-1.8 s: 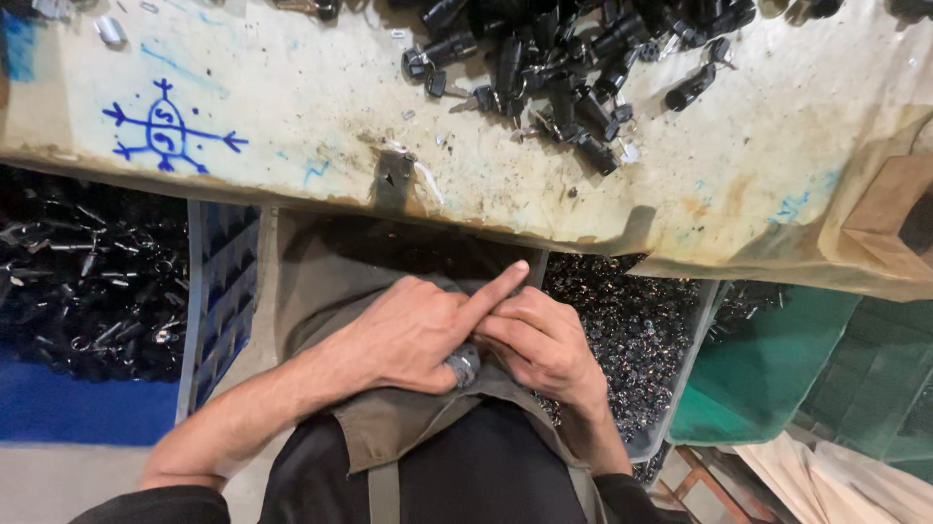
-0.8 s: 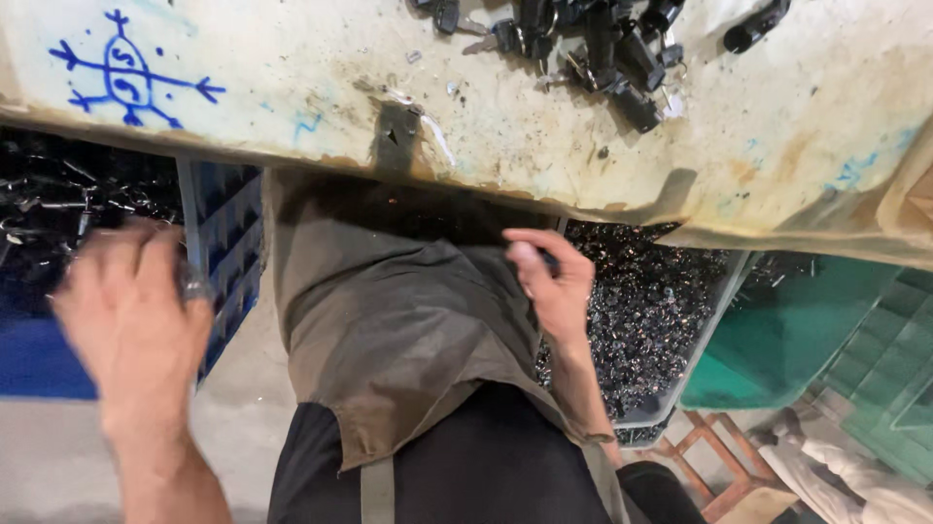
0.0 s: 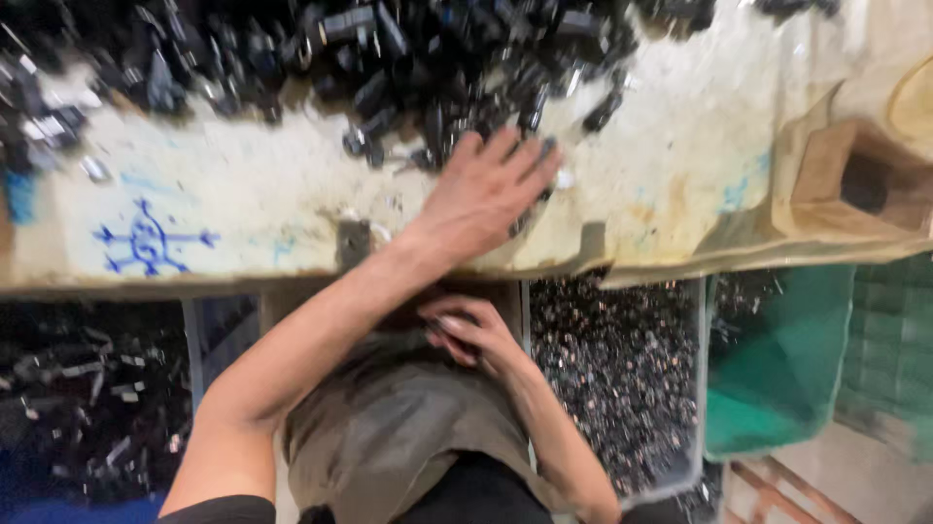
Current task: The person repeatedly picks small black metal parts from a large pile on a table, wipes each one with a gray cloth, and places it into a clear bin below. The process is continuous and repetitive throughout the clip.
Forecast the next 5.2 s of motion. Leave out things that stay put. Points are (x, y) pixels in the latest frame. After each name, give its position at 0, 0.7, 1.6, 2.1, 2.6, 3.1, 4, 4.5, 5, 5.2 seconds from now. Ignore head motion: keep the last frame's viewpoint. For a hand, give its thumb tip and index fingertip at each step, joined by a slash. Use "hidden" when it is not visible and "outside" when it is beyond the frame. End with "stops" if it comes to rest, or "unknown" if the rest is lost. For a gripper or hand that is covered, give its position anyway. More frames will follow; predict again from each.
black lock barrel: (534, 182) (420, 295) hidden hidden hidden hidden hidden hidden hidden hidden
black lock barrel: (370, 132) (370, 132) (370, 132) (370, 132) (377, 145) (432, 349) hidden hidden hidden hidden
black lock barrel: hidden hidden hidden (367, 101) (367, 101) (367, 101) (367, 101) (350, 120) (452, 354) hidden
handful of small black lock inserts: (455, 329) (509, 330) (505, 326) (502, 324) (524, 331) (499, 346) (510, 307) (517, 330) (497, 343) (471, 356)
left hand: (509, 194)/(556, 148) (449, 325)/(447, 298) (445, 412)/(489, 296) (202, 365)/(170, 308) (378, 158)/(370, 137) (455, 369)/(450, 302) (212, 354)/(176, 276) (337, 154)/(339, 108) (470, 373)/(472, 310) (459, 394)/(486, 288)
right hand: (433, 313)/(414, 307) (526, 313)/(511, 291) (463, 379)/(468, 363) (522, 304)/(496, 277) (540, 317)/(516, 285) (503, 356)/(506, 330) (521, 293)/(501, 263) (534, 320)/(509, 293) (497, 348)/(510, 325) (474, 367)/(485, 354)

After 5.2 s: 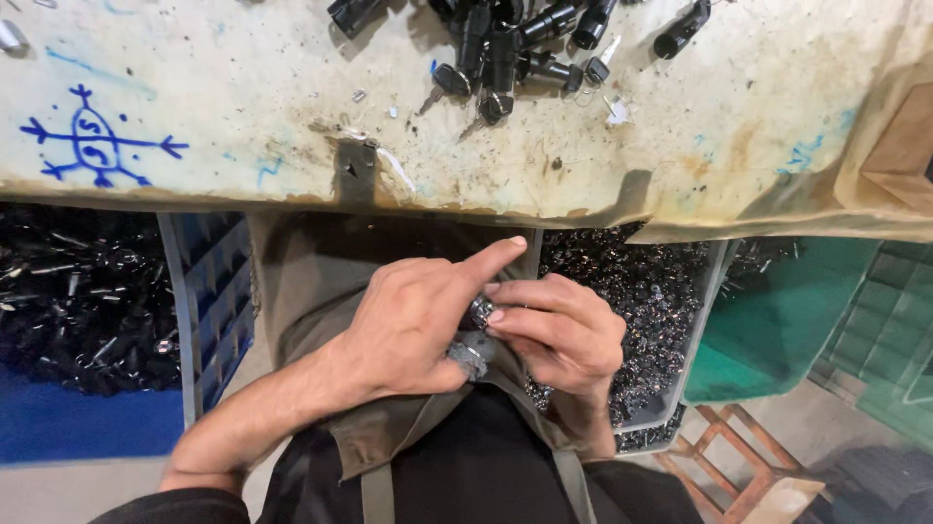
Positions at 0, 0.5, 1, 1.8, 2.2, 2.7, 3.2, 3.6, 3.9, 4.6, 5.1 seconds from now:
black lock barrel: (354, 12) (354, 12) (354, 12) (300, 179) hidden hidden hidden hidden hidden hidden hidden
black lock barrel with keys: hidden hidden hidden hidden hidden hidden hidden (246, 47) (261, 167) hidden hidden
handful of small black lock inserts: (485, 311) hidden hidden (521, 290) (510, 287) (494, 282) (477, 277) (505, 260) (524, 255) (509, 257) (500, 258)
left hand: (466, 347)/(512, 237) (471, 368)/(530, 243) (331, 327)/(275, 217) (350, 201)/(324, 165) (470, 346)/(498, 238) (441, 361)/(513, 239) outside (276, 67)/(252, 4) (295, 242)/(305, 134) (457, 362)/(524, 250) (185, 259)/(108, 189)
right hand: (488, 324)/(503, 312) (479, 335)/(497, 327) (532, 278)/(536, 265) (559, 280)/(537, 271) (470, 331)/(481, 312) (463, 329)/(461, 318) (495, 246)/(464, 252) (528, 271)/(515, 236) (558, 260)/(536, 238) (468, 344)/(479, 324) (521, 251)/(487, 221)

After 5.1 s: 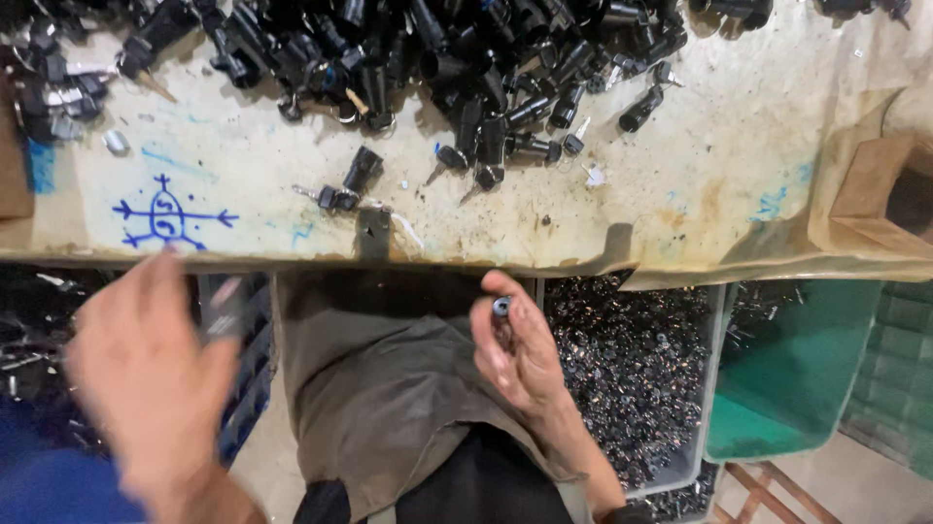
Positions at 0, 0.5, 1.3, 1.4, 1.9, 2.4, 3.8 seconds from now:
black lock barrel with keys: (359, 173) (349, 251) hidden hidden hidden hidden hidden
black lock barrel: hidden hidden hidden hidden hidden (304, 133) (384, 363)
handful of small black lock inserts: (501, 309) (521, 300) (511, 299) (510, 299) (503, 298) (532, 294) hidden
left hand: (227, 316)/(173, 258) (336, 266)/(368, 232) (452, 408)/(511, 297) (448, 400)/(504, 291) (261, 170)/(264, 73) (326, 153)/(308, 109) (394, 381)/(399, 268)
right hand: (520, 301)/(489, 276) (543, 304)/(522, 279) (479, 380)/(479, 360) (468, 378)/(461, 362) (525, 296)/(491, 285) (545, 303)/(527, 281) (415, 373)/(397, 365)

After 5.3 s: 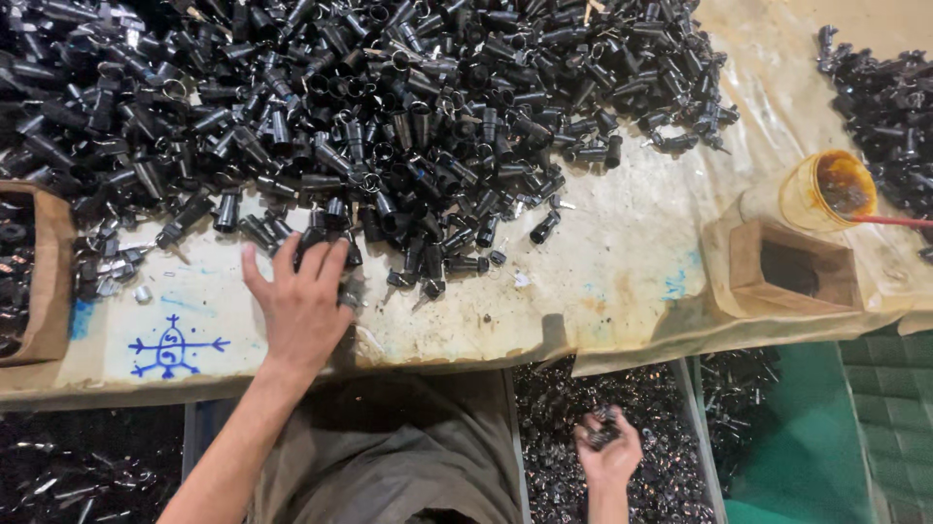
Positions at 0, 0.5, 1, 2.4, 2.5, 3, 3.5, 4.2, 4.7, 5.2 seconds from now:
black lock barrel with keys: (335, 218) (336, 247) (300, 246) hidden hidden hidden hidden hidden hidden hidden
black lock barrel: hidden hidden hidden (335, 389) (201, 349) (269, 350) (424, 418) hidden hidden hidden
black lock barrel with keys: hidden hidden hidden (327, 302) (327, 302) (327, 302) (327, 302) (327, 302) (353, 292) (407, 397)
handful of small black lock inserts: (604, 432) (653, 432) (579, 406) (476, 410) (474, 400) (464, 410) (472, 410) (485, 409) (498, 418) (455, 379)
left hand: (339, 295)/(343, 242) (322, 267)/(323, 234) (291, 207)/(312, 219) (358, 377)/(345, 356) (156, 338)/(205, 319) (275, 352)/(284, 323) (428, 449)/(446, 357) (252, 465)/(201, 411) (344, 312)/(350, 280) (421, 391)/(418, 365)
right hand: (620, 404)/(616, 399) (685, 416)/(671, 406) (608, 392)/(595, 387) (488, 372)/(466, 367) (483, 374)/(460, 354) (475, 385)/(462, 360) (438, 421)/(439, 406) (497, 389)/(485, 380) (516, 395)/(494, 375) (471, 377)/(460, 364)

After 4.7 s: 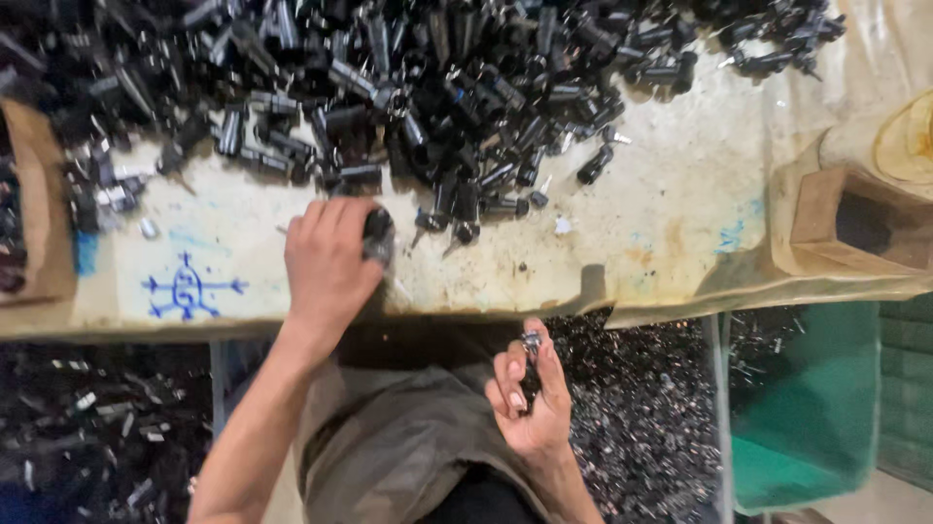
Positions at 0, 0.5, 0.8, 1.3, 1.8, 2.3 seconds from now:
black lock barrel with keys: (376, 227) (433, 340) hidden hidden hidden hidden
handful of small black lock inserts: (529, 367) (482, 320) hidden hidden hidden hidden
left hand: (367, 247)/(372, 212) (448, 332)/(445, 306) (458, 301)/(470, 262) (462, 291)/(481, 253) (446, 311)/(462, 266) (383, 324)/(387, 272)
right hand: (550, 344)/(527, 322) (499, 320)/(487, 306) (457, 323)/(453, 317) (450, 323)/(447, 319) (425, 333)/(417, 332) (384, 343)/(369, 337)

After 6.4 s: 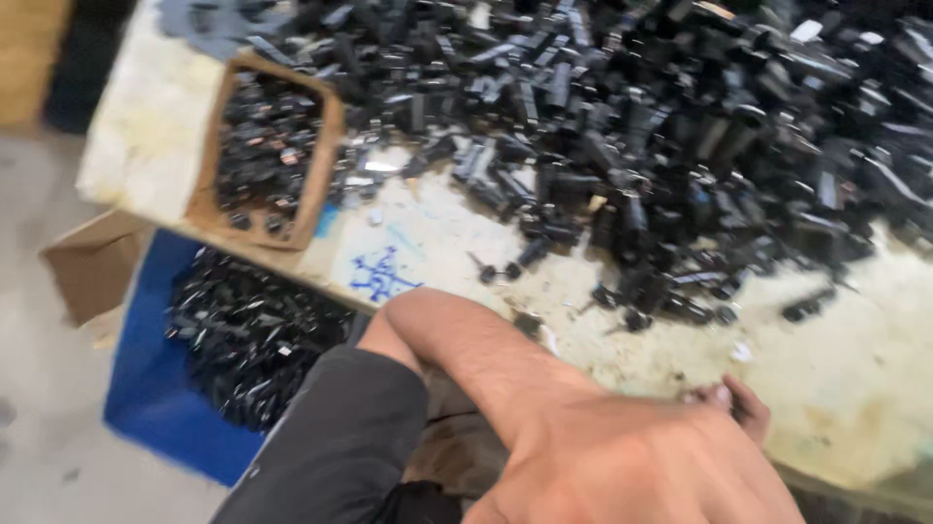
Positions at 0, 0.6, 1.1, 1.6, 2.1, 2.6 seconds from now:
handful of small black lock inserts: hidden (718, 401) (718, 410) (753, 430) (685, 470) (673, 469)
right hand: (717, 392)/(735, 382) (716, 373)/(720, 362) (727, 359)/(731, 351) (781, 419)/(807, 392) (720, 461)/(714, 425) (692, 467)/(691, 441)

